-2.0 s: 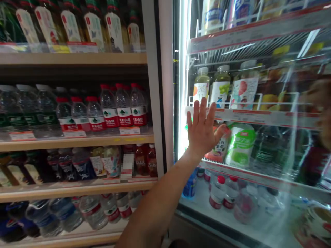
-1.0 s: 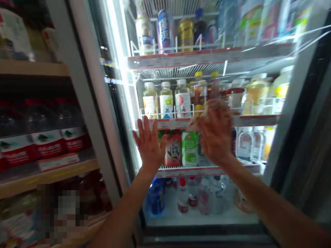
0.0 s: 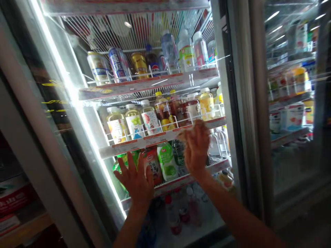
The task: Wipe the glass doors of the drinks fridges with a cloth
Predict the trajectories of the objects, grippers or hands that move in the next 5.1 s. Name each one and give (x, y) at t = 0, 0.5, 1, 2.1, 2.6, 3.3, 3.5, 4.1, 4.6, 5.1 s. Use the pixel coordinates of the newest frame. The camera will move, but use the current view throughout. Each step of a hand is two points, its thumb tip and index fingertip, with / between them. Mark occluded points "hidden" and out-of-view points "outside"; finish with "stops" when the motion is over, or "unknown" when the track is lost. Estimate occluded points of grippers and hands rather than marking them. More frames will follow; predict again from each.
beige and brown cleaning cloth: (194, 133) (182, 153) (212, 141) (198, 154) (187, 165) (195, 166) (194, 166) (210, 151) (173, 170) (181, 133)
left hand: (147, 167)/(141, 154) (157, 176)/(151, 165) (159, 181)/(154, 170) (160, 189)/(158, 177) (160, 197)/(157, 184) (162, 202)/(158, 188) (163, 203)/(158, 189) (163, 211)/(161, 195) (159, 211)/(157, 195) (145, 197)/(137, 184)
right hand: (186, 149)/(184, 135) (186, 159)/(180, 147) (196, 158)/(196, 144) (195, 168)/(192, 155) (188, 175)/(183, 164) (195, 176)/(190, 164) (194, 179)/(190, 166) (195, 173)/(194, 159) (179, 172)/(170, 160) (173, 166)/(166, 154)

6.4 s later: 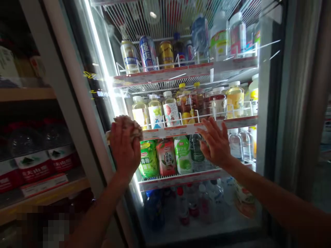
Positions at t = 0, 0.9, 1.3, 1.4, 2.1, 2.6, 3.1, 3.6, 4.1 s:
beige and brown cleaning cloth: (126, 130) (148, 132) (137, 93) (158, 104) (194, 126) (139, 84) (187, 119) (132, 77) (161, 130)
left hand: (151, 153)/(154, 142) (149, 139)/(157, 128) (157, 120)/(161, 104) (164, 120)/(171, 105) (183, 126)/(194, 113) (165, 109)/(171, 91) (175, 118)/(186, 107) (158, 104)/(164, 86) (152, 129)/(164, 119)
right hand: (201, 142)/(197, 129) (202, 142)/(196, 130) (207, 137)/(203, 123) (211, 133)/(207, 117) (212, 123)/(212, 107) stops

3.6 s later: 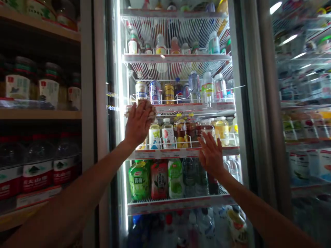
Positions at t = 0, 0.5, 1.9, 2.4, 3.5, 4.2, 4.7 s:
beige and brown cleaning cloth: (143, 112) (158, 152) (158, 110) (179, 127) hidden hidden (211, 133)
left hand: (159, 131)/(165, 119) (151, 150)/(162, 144) (170, 131)/(177, 120) (180, 135)/(183, 122) (164, 149)/(157, 131) (163, 149)/(156, 132) (164, 152)/(158, 136)
right hand: (201, 150)/(199, 137) (200, 151)/(199, 138) (201, 151)/(198, 138) (195, 148)/(194, 132) unknown

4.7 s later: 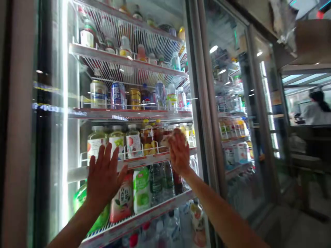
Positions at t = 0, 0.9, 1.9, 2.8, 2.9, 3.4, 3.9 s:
beige and brown cleaning cloth: (174, 139) (182, 144) hidden (168, 168) (173, 167) (187, 167) (145, 199)
left hand: (126, 164)/(118, 146) (130, 178)/(123, 163) (130, 194)/(127, 178) (132, 201)/(128, 184) (132, 205)/(129, 188) (130, 219)/(126, 202) (126, 233)/(125, 211)
right hand: (170, 150)/(168, 138) (172, 157)/(174, 144) unknown

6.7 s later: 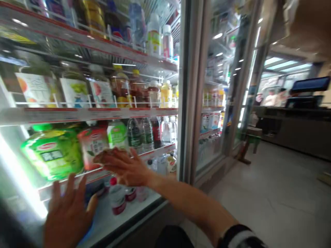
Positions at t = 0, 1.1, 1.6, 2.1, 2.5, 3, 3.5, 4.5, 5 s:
beige and brown cleaning cloth: (106, 158) (82, 167) (8, 197) (106, 166) (130, 140) (140, 161) (155, 139) (181, 145) (180, 103)
left hand: (98, 193)/(86, 179) (49, 220)/(41, 197) (5, 233)/outside (68, 204)/(65, 181) (101, 188)/(103, 167) (119, 181)/(124, 164) (131, 169)/(136, 155) (142, 155)/(148, 142) (125, 133)/(127, 119)
right hand: (125, 157)/(114, 146) (97, 184)/(74, 181) (42, 206)/(5, 208) (118, 172)/(100, 168) (133, 165)/(120, 158) (144, 165)/(133, 160) (155, 153)/(147, 146) (176, 144)/(177, 133) (164, 118)/(167, 105)

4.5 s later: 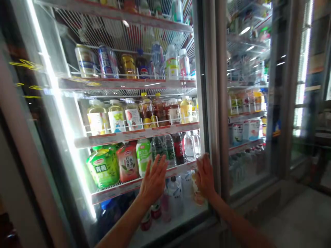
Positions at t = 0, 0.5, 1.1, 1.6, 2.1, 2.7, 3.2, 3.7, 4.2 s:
beige and brown cleaning cloth: (204, 163) (199, 119) (169, 112) (177, 92) (149, 80) (109, 83) (34, 65) (130, 108) (56, 69)
left hand: (164, 173)/(168, 160) (148, 152)/(149, 140) (135, 140)/(135, 127) (120, 128)/(118, 113) (100, 107)/(94, 90) (112, 94)/(110, 77) (88, 81)/(84, 66) (116, 103)/(122, 93) (100, 99)/(100, 82)
right hand: (198, 160)/(198, 149) (182, 135)/(184, 122) (170, 123)/(166, 110) (167, 109)/(168, 95) (150, 94)/(146, 78) (114, 117)/(107, 96) (155, 107)/(152, 95) (166, 106)/(165, 94) (176, 110)/(172, 98)

